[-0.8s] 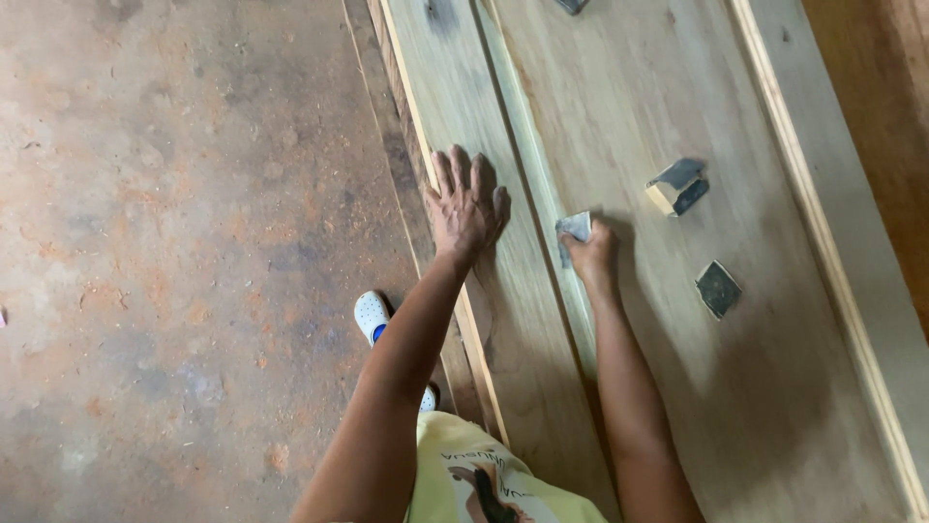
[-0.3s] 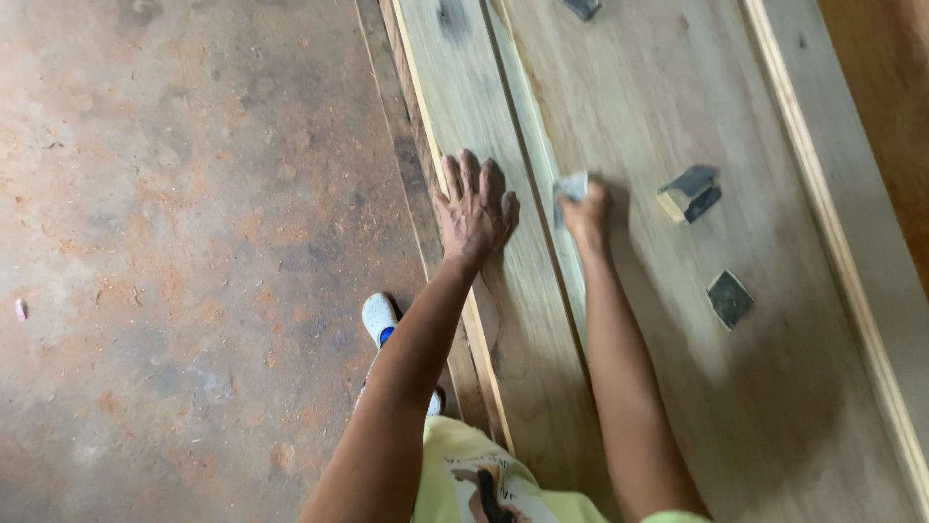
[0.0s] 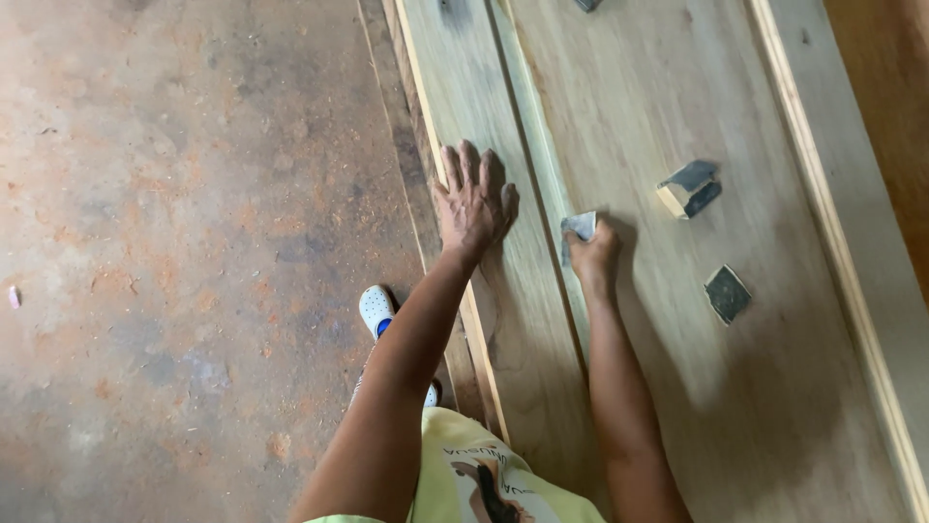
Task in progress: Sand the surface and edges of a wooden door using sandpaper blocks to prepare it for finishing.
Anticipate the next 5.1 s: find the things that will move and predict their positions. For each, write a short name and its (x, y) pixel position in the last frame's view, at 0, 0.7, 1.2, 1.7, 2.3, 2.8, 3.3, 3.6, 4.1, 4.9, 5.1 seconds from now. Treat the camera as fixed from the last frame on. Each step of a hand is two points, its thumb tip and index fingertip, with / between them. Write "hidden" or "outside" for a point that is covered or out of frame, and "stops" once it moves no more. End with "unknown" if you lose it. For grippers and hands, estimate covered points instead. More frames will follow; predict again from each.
flat gray sandpaper block: (578, 234) (577, 226) (561, 178) (562, 224) (577, 265) (540, 173) (567, 247) (543, 183) (591, 305) (632, 354) (640, 368)
left hand: (512, 189)/(486, 154) (508, 187)/(483, 152) (506, 186)/(480, 151) (500, 205)/(472, 171) (501, 216)/(471, 182) (506, 216)/(475, 183) (504, 217)/(474, 185) (503, 217)/(474, 183) (502, 218)/(473, 187) (581, 287)/(549, 241) (580, 294)/(555, 249)
right hand: (565, 231)/(580, 232) (559, 226)/(577, 224) (546, 186)/(562, 183) (545, 227)/(561, 225) (560, 267)/(576, 265) (533, 187)/(543, 179) (557, 256)/(566, 251) (537, 197)/(544, 191) (579, 310)/(586, 306) (646, 336)/(632, 322) (664, 355)/(640, 335)

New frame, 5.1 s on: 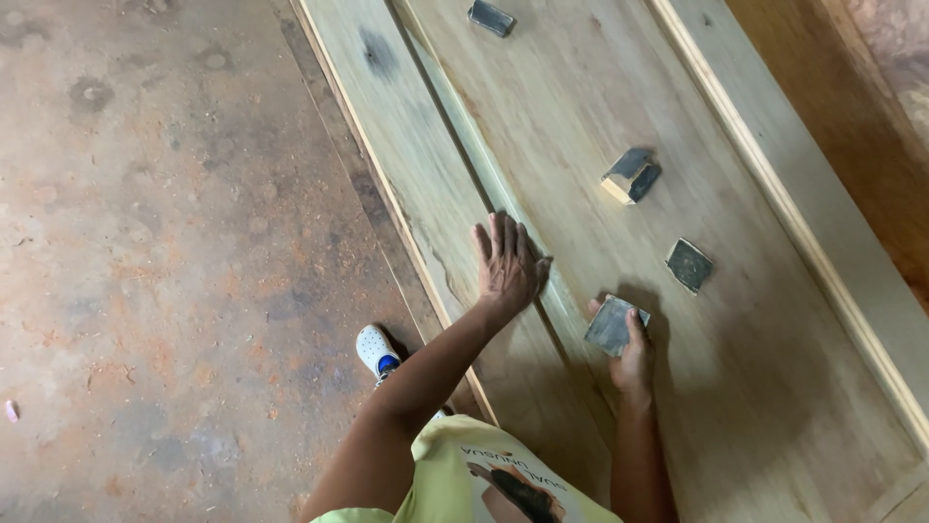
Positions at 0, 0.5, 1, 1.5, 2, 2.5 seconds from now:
flat gray sandpaper block: (615, 325) (575, 295) (547, 225) (544, 219) (539, 220) (526, 201)
left hand: (549, 264)/(520, 226) (545, 257)/(511, 219) (536, 264)/(517, 223) (514, 256)/(496, 219) (511, 252)/(492, 217) (511, 248)/(491, 214)
right hand: (635, 308)/(612, 295) (567, 283)/(573, 287) (536, 238)/(549, 236) (534, 230)/(546, 232) (532, 225)/(542, 227) (523, 206)/(532, 207)

